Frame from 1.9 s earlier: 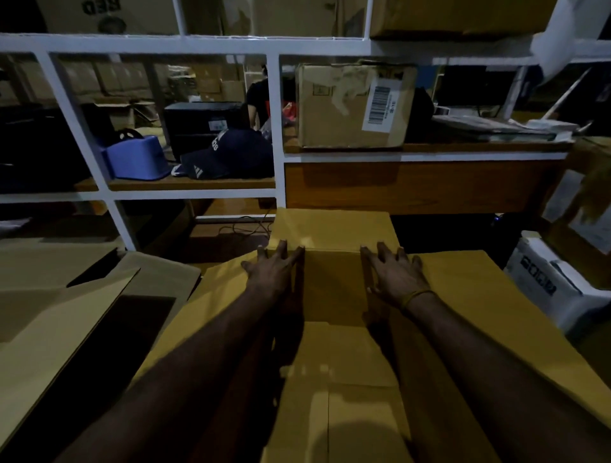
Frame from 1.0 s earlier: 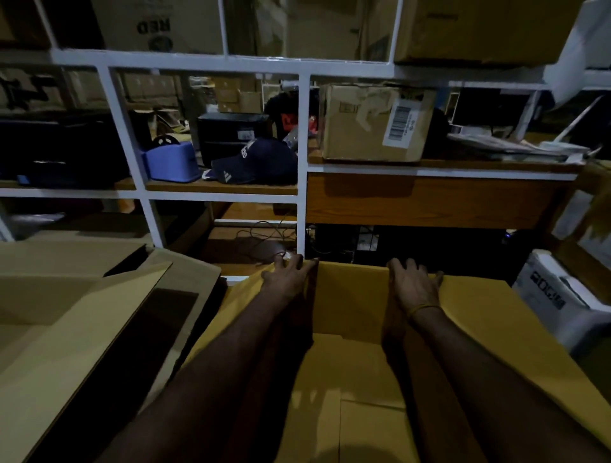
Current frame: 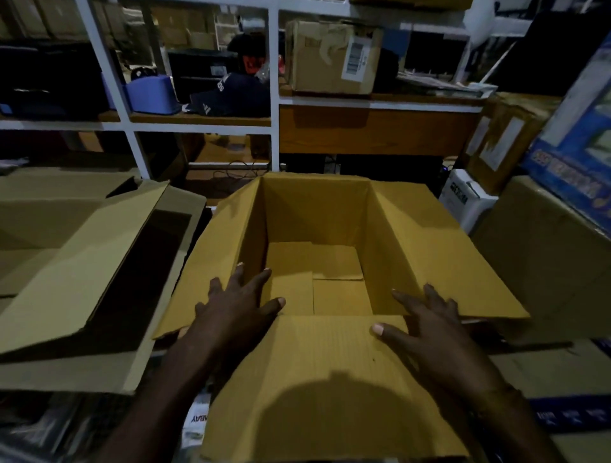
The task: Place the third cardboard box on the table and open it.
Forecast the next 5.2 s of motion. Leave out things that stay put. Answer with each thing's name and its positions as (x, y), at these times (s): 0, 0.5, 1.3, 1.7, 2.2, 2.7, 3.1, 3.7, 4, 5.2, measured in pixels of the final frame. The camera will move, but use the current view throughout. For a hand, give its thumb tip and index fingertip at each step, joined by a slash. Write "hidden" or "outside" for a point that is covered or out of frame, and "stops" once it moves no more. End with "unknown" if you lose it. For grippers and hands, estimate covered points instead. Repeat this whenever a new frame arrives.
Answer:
yellow-brown cardboard box: (320, 277) (318, 280) (325, 260) (312, 244) (191, 176) outside outside outside outside outside
left hand: (283, 305)/(266, 267) (288, 347)/(270, 300) (291, 318)/(281, 287) (248, 289)/(242, 252) outside unknown
right hand: (374, 328)/(392, 288) (362, 347)/(385, 303) (364, 319)/(381, 292) (341, 307)/(366, 280) (122, 321)/(158, 279) unknown

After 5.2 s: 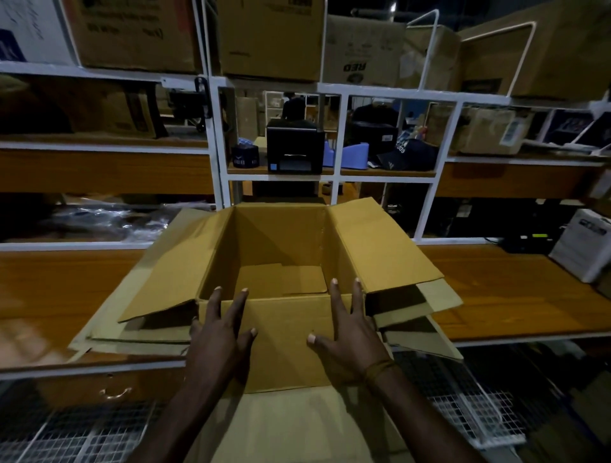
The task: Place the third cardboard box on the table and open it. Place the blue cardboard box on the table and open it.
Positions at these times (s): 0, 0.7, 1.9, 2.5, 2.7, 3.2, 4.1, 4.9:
yellow-brown cardboard box: (282, 277) (285, 275) (538, 255) stops
left hand: (255, 326)/(240, 287) (305, 321)/(291, 285) outside outside outside outside outside outside
right hand: (309, 334)/(336, 276) (331, 325)/(344, 286) outside outside outside outside outside outside

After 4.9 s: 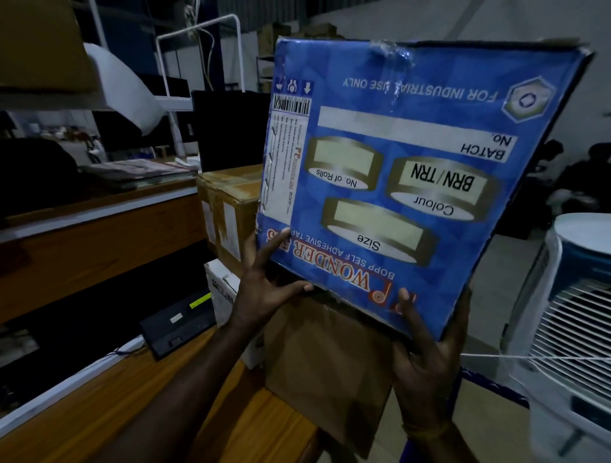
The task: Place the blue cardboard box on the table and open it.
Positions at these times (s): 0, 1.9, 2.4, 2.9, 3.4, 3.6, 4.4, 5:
blue printed cardboard box: (401, 181) outside hidden hidden hidden hidden outside outside

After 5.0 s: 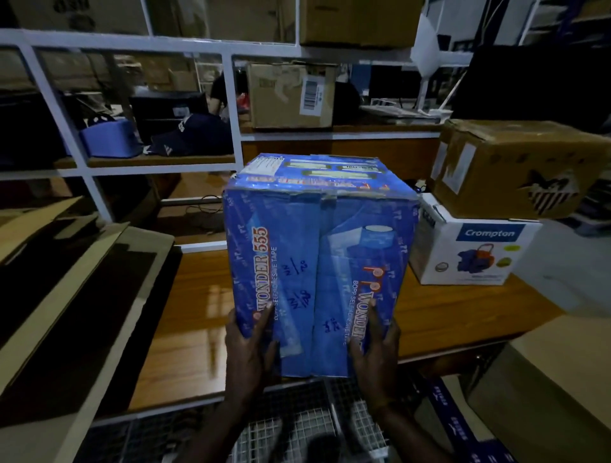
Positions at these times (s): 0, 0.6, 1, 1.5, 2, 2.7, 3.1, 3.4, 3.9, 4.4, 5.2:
blue printed cardboard box: (320, 258) (311, 235) (314, 239) (307, 264) (293, 259) (277, 263) (282, 254) (293, 254) (289, 264) (290, 261) (287, 250)
left hand: (274, 336)/(266, 304) (286, 258)/(280, 241) (293, 258)/(276, 242) (286, 261)/(267, 252) (301, 278)/(300, 264) (298, 260)/(311, 244) (327, 216)/(333, 188) (378, 223)/(381, 186) (376, 256)/(383, 260) (309, 279)/(313, 266) (180, 252)/(170, 211)
right hand: (351, 337)/(375, 299) (345, 254)/(354, 230) (338, 289)/(338, 244) (323, 292)/(322, 248) (310, 282)/(302, 257) (318, 275)/(315, 256) (351, 250)/(339, 218) (376, 258)/(406, 220) (385, 262)/(379, 275) (318, 262)/(315, 248) (197, 258)/(187, 203)

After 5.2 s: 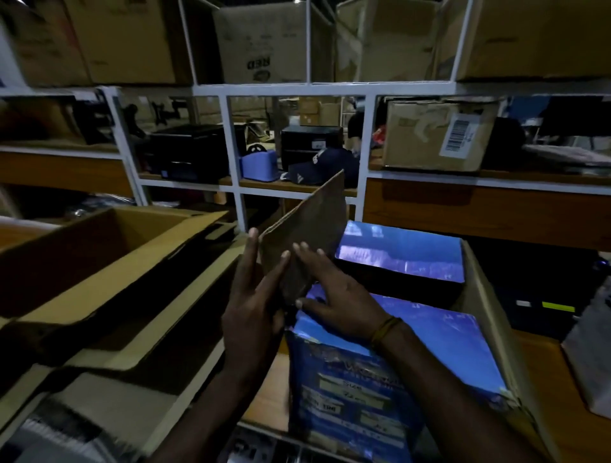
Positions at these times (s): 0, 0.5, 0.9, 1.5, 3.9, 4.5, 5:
blue printed cardboard box: (391, 320) (383, 327) (370, 325) (352, 326) (375, 337) (385, 301) (378, 311)
left hand: (281, 292)/(282, 251) (291, 312)/(295, 299) (320, 313)/(328, 285) (345, 265)/(360, 239) (366, 328)/(381, 284) (368, 256)/(372, 215) (358, 248)/(362, 222)
right hand: (296, 298)/(299, 242) (292, 307)/(288, 289) (357, 306)/(374, 287) (374, 283)/(391, 255) (402, 322)/(412, 269) (426, 270)/(436, 227) (435, 267)/(440, 234)

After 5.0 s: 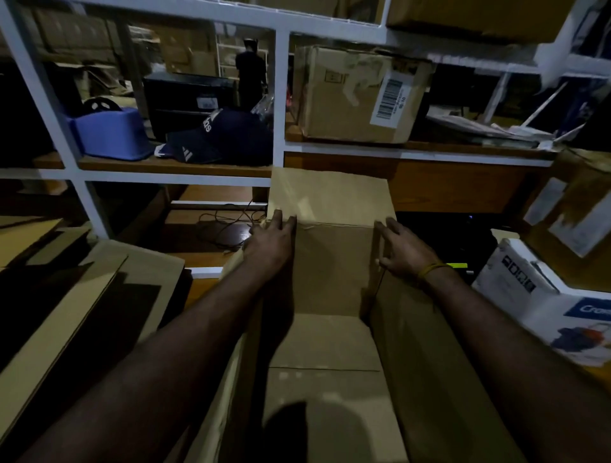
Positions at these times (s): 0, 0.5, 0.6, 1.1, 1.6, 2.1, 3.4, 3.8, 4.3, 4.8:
blue printed cardboard box: (325, 325) (332, 356) (335, 358) (350, 413) outside outside hidden hidden hidden hidden
left hand: (290, 249)/(290, 213) (285, 268)/(289, 223) (286, 269)/(290, 223) (271, 320)/(261, 261) outside/(248, 458) outside unknown
right hand: (379, 259)/(379, 218) (383, 268)/(382, 231) (382, 270)/(384, 231) (415, 344)/(431, 283) outside/(502, 431) outside unknown

